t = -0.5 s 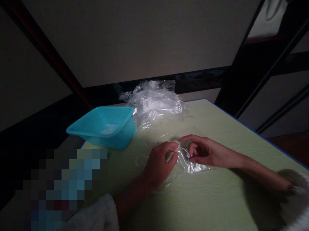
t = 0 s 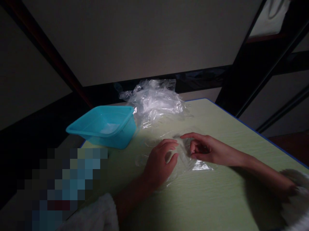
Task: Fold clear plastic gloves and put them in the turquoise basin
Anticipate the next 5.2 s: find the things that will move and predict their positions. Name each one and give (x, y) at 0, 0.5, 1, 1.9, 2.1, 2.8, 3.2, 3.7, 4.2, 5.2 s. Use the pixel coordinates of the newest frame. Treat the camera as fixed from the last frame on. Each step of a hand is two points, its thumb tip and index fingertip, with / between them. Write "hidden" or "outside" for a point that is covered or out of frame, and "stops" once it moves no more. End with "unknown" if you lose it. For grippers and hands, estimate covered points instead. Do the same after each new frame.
clear plastic glove: (178, 157) (175, 153) (174, 154) (174, 156) (176, 157) (175, 158) (175, 162) (176, 165) stops
left hand: (174, 154)/(180, 148) (205, 202)/(202, 169) (208, 215)/(202, 168) (199, 196)/(195, 160) (179, 165)/(177, 147) (200, 204)/(205, 179) outside/(218, 180) outside/(216, 192) outside/(216, 208) outside/(219, 224)
right hand: (190, 157)/(180, 142) (190, 146)/(183, 136) (194, 154)/(184, 140) (198, 150)/(186, 131) (197, 149)/(187, 129) (199, 139)/(189, 130) (199, 140)/(191, 129) (200, 138)/(191, 128) (200, 138)/(192, 129) (197, 146)/(189, 127)

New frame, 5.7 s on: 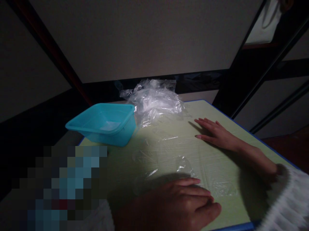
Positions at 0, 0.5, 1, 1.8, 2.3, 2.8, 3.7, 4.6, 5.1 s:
left hand: (214, 226)/(217, 212) outside/(231, 221) (217, 229)/(222, 215) outside/(222, 216) outside/(218, 215) (220, 226)/(225, 214) (155, 126)/(152, 123) (157, 129)/(157, 132) (159, 145)/(161, 148)
right hand: (195, 136)/(193, 121) (197, 132)/(193, 120) (187, 157)/(180, 132) (192, 135)/(184, 128) (187, 143)/(176, 134) (188, 143)/(178, 134) (190, 144)/(179, 137) (189, 145)/(180, 138) (188, 148)/(179, 135)

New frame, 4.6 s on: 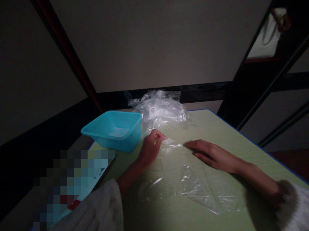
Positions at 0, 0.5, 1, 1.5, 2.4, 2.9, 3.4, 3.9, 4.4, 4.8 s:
clear plastic glove: (183, 173) (182, 174) (182, 175) (182, 175) (182, 176) (183, 177) (182, 173) (181, 168) stops
left hand: (163, 137)/(163, 140) (164, 153)/(166, 156) (167, 162)/(171, 153) (168, 162)/(173, 151) (173, 166)/(177, 152) (156, 149)/(163, 140) (153, 148)/(158, 141) (154, 149)/(159, 141) (173, 169)/(170, 148) (163, 157)/(167, 146)
right hand: (194, 155)/(185, 147) (192, 157)/(184, 144) (190, 163)/(180, 145) (189, 164)/(179, 144) (193, 162)/(183, 143) (201, 153)/(192, 151) (200, 153)/(190, 148) (197, 154)/(188, 141) (194, 165)/(185, 143) (199, 158)/(185, 150)

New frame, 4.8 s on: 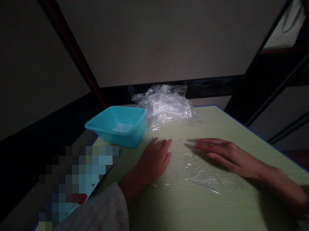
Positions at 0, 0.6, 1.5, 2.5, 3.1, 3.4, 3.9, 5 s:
clear plastic glove: (187, 164) (187, 165) (187, 165) (188, 163) (191, 167) (192, 170) (190, 173) (189, 178)
left hand: (168, 154)/(173, 142) (178, 167)/(178, 147) (167, 155)/(172, 145) (167, 152)/(170, 143) (167, 149)/(170, 142) (169, 150)/(172, 141) (170, 150)/(173, 139) (165, 151)/(168, 142)
right hand: (207, 156)/(192, 148) (203, 165)/(188, 159) (214, 189)/(201, 189) (221, 178)/(210, 179) (221, 200)/(206, 201) (221, 211)/(201, 206) outside/(181, 218) (207, 167)/(191, 160)

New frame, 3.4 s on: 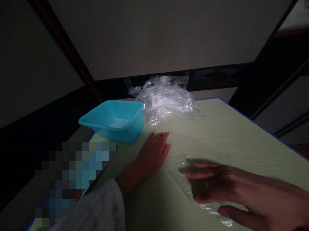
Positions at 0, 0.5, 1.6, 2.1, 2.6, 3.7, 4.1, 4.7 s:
clear plastic glove: (191, 167) (188, 171) (188, 175) (187, 174) (188, 175) (193, 175) stops
left hand: (168, 145)/(171, 136) (169, 146)/(172, 135) (163, 147)/(167, 137) (160, 146)/(163, 133) (214, 222)/(216, 183) outside/(225, 224) outside/(227, 226) outside/(225, 225)
right hand: (221, 212)/(199, 205) outside/(177, 219) (207, 165)/(190, 156) (190, 143)/(181, 133) (194, 140)/(184, 129) (191, 140)/(182, 128) (191, 143)/(181, 132) (190, 159)/(176, 139)

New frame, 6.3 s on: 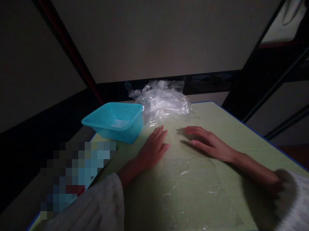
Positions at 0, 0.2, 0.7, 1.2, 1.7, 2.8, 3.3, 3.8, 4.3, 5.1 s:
clear plastic glove: (189, 175) (189, 175) (190, 170) (189, 168) (189, 162) (191, 156) (190, 151) (187, 146) (184, 143) (183, 138)
left hand: (167, 145)/(168, 133) (164, 143)/(168, 138) (165, 146)/(170, 149) (169, 151)/(175, 155) (174, 174)/(185, 168) (184, 169)/(176, 177) (178, 145)/(175, 150) (173, 135)/(166, 140) (176, 143)/(169, 136) (169, 145)/(165, 127)
right hand: (190, 143)/(182, 135) (193, 174)/(198, 181) (218, 221)/(218, 222) (216, 210)/(221, 216) (209, 189)/(207, 194) (221, 175)/(217, 179) (206, 152)/(200, 147) (196, 138)/(191, 129) (195, 134)/(191, 126) (195, 129)/(194, 123)

